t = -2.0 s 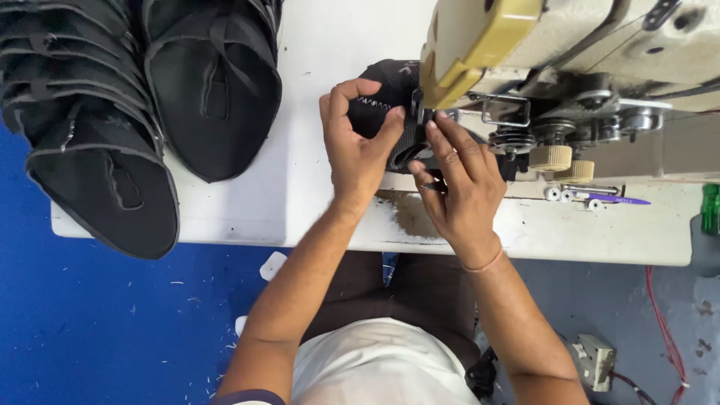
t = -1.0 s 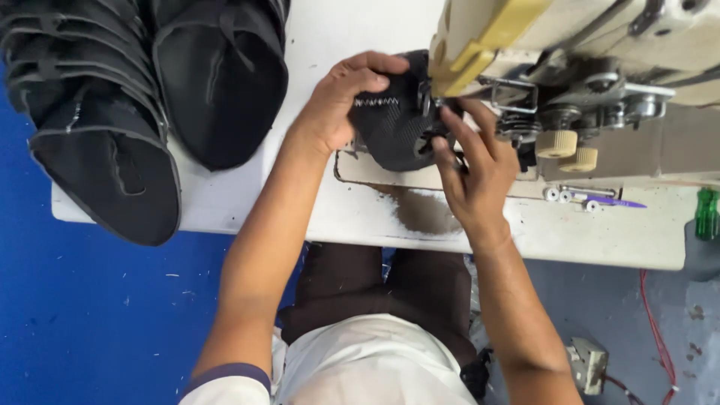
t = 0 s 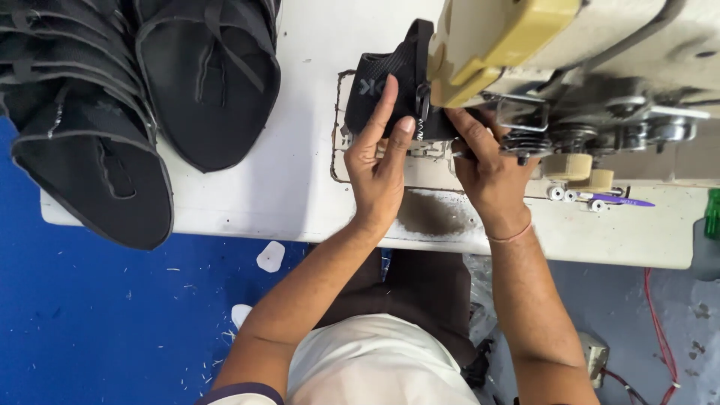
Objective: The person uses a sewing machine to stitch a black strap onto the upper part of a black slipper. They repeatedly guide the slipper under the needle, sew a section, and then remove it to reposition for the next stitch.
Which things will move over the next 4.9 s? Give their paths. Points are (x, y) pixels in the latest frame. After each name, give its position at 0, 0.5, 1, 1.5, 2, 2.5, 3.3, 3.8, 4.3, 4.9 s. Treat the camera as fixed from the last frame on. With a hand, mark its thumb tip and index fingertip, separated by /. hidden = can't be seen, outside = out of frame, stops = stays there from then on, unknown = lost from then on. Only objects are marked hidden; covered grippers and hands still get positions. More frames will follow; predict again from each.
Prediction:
black slipper upper with strap: (399, 96) (395, 79) (403, 93) (403, 84) (400, 77) (393, 78) (392, 93) (394, 85) (396, 103) (429, 147)
small thread snips: (460, 154) (568, 191) (676, 228) (581, 197) (485, 165) (475, 150) (477, 137) (422, 174) hidden hidden
left hand: (410, 127)/(393, 86) (383, 117)/(325, 82) (405, 128)/(394, 117) (380, 129)/(398, 98) (371, 132)/(384, 108) (387, 116)/(347, 122) (385, 112)/(348, 122) (387, 93)/(352, 104) (390, 102)/(366, 114) (409, 145)/(414, 88)
right hand: (463, 142)/(453, 108) (523, 174)/(529, 161) (674, 202)/outside (575, 192)/(587, 186) (452, 149)/(451, 152) (441, 133)/(447, 143) (438, 126)/(470, 133) (406, 163)/(399, 158) (423, 167)/(419, 173) (446, 196)/(457, 164)

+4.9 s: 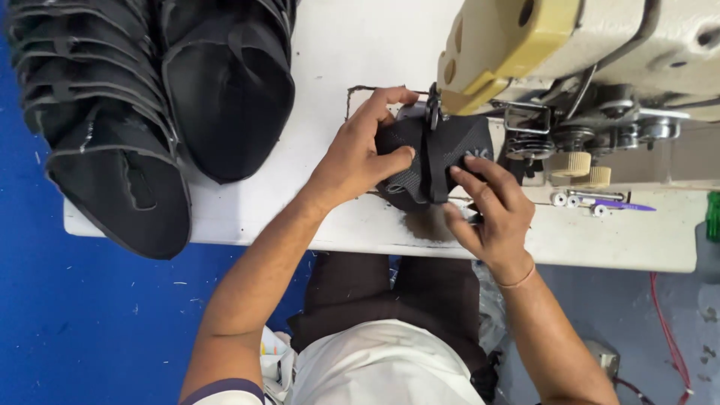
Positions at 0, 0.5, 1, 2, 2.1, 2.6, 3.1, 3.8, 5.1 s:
black slipper upper with strap: (430, 155) (428, 161) (428, 163) (408, 133) (404, 132) (412, 127) (419, 119) (404, 130) (388, 125)
small thread snips: hidden (443, 247) (436, 247) (436, 202) (438, 201) (447, 193) (456, 186) (462, 173) (452, 179)
left hand: (411, 153)/(415, 101) (406, 153)/(403, 142) (427, 159)/(399, 141) (416, 134)/(412, 94) (414, 126)/(413, 85) (434, 99)/(432, 83) (424, 114)/(421, 90) (403, 123)/(383, 104) (404, 155)/(390, 119)
right hand: (446, 202)/(456, 171) (438, 201)/(429, 202) (419, 205)/(415, 205) (421, 163)/(420, 164) (422, 158)/(420, 155) (430, 153)/(427, 148) (452, 156)/(449, 124) (446, 145)/(450, 123) (458, 175)/(442, 140)

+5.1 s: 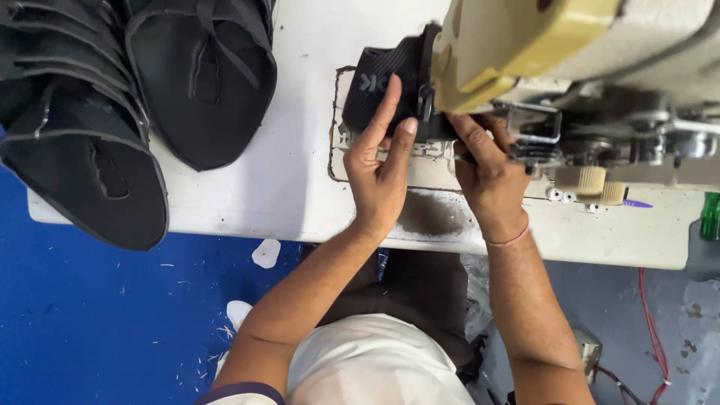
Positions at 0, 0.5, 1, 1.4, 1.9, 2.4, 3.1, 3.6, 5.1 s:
black slipper upper with strap: (399, 92) (423, 69) (450, 42) (450, 42) (450, 42) (450, 42) (450, 42) (450, 42) hidden
black slipper upper with strap: (201, 83) (201, 83) (210, 25) (355, 147) (389, 152) (404, 170) (424, 188) (436, 159) (434, 135)
small thread snips: (461, 158) hidden hidden hidden hidden hidden (496, 182) hidden hidden
left hand: (411, 129)/(398, 88) (352, 84)/(339, 68) (262, 20)/(236, 8) (370, 237)/(366, 219) (408, 235)/(393, 198) (402, 221)/(387, 205) (436, 226)/(407, 174) (448, 172)/(415, 96) (456, 72)/outside
right hand: (467, 153)/(453, 113) (476, 216)/(478, 186) (432, 198)/(426, 180) (381, 243)/(389, 216) (409, 207)/(408, 193) (389, 306)/(392, 307) (459, 213)/(469, 189) (484, 151)/(504, 110) (542, 156)/(526, 126)

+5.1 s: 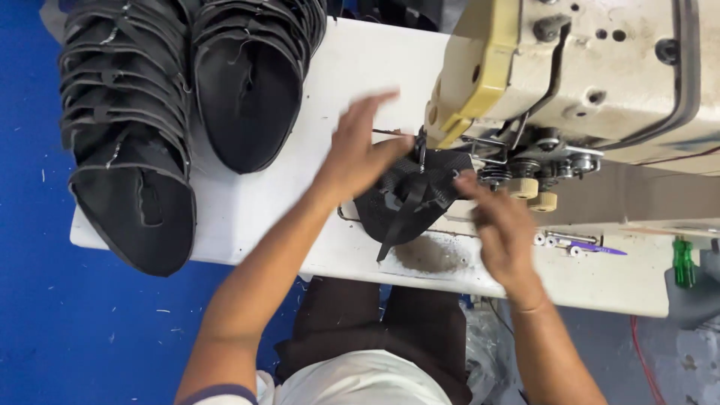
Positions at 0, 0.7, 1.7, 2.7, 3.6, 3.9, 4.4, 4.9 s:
black slipper upper with strap: (412, 194) (412, 195) (392, 185) (385, 182) (390, 166) (387, 167) (393, 180) (395, 187)
small thread snips: hidden (420, 268) (412, 247) (408, 234) (429, 213) (426, 212) (421, 251) (414, 242)
left hand: (409, 143)/(393, 93) (398, 194)/(394, 168) (391, 173)/(395, 143) (394, 175)/(393, 137) (395, 167)/(369, 166) (393, 164)/(370, 166) (374, 172)/(377, 146) (378, 216)/(364, 182)
right hand: (484, 207)/(468, 184) (409, 246)/(398, 228) (403, 225)/(391, 205) (405, 218)/(392, 196) (405, 195)/(421, 164) (403, 193)/(420, 162) (397, 226)/(414, 194) (413, 233)/(407, 198)

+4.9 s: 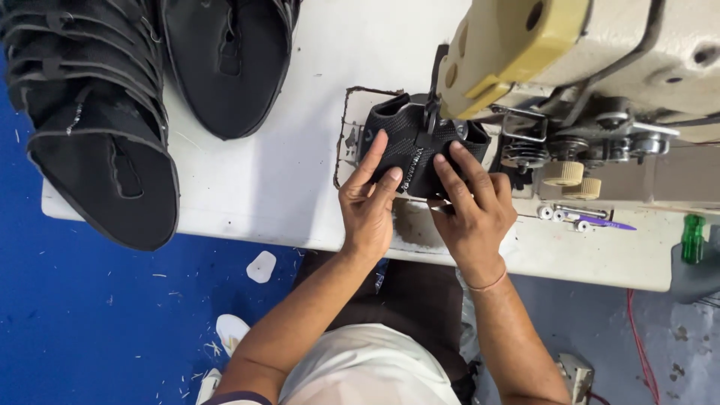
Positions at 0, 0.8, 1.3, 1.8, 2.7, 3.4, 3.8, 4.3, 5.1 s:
black slipper upper with strap: (422, 144) (401, 102) (405, 100) (410, 126) (411, 117) (401, 124) (401, 126) (401, 112) (431, 167)
small thread snips: (440, 207) hidden hidden (676, 255) (485, 177) (485, 164) (486, 150) (485, 182) (473, 214)
left hand: (401, 177)/(384, 138) (416, 136)/(396, 91) (413, 104)/(382, 85) (416, 137)/(402, 141) (381, 149)/(400, 126) (384, 137)/(361, 151) (382, 133)/(355, 141) (386, 114)/(358, 120) (395, 187)/(397, 189)
right hand: (437, 196)/(437, 157) (475, 139)/(475, 126) (522, 202)/(535, 184) (685, 227)/outside (460, 168)/(452, 166) (447, 147)/(452, 153) (441, 144)/(475, 143) (452, 168)/(466, 170) (514, 168)/(506, 183)

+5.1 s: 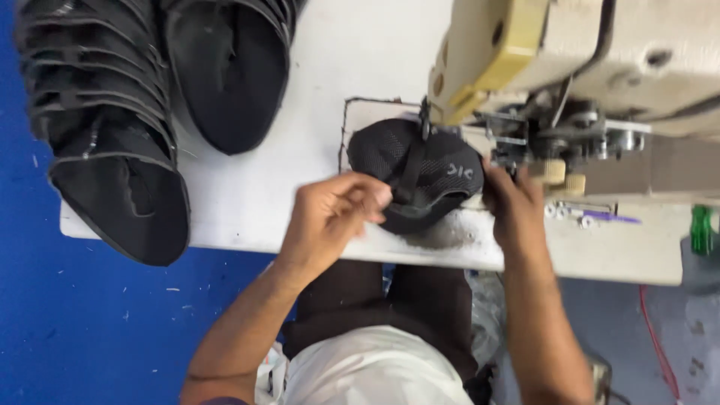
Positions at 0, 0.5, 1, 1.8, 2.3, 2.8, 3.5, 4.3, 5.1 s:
black slipper upper with strap: (416, 171) (419, 171) (417, 170) (413, 169) (412, 149) (392, 152) (403, 128) (411, 141) (398, 141)
small thread snips: (459, 214) (452, 234) (421, 251) (418, 247) (423, 223) (428, 196) (452, 184) (436, 215) (438, 204)
left hand: (379, 191)/(382, 193) (394, 164)/(387, 115) (393, 166)/(392, 155) (407, 168)/(384, 152) (406, 149)/(393, 121) (412, 104)/(410, 89) (409, 128)/(398, 118) (399, 170)/(401, 139) (399, 175)/(388, 140)
right hand: (499, 167)/(493, 182) (422, 216)/(437, 180) (420, 217)/(405, 204) (406, 215)/(395, 204) (407, 196)/(401, 177) (413, 166)/(408, 156) (441, 159)/(440, 132) (414, 199)/(430, 169) (429, 182)/(424, 156)

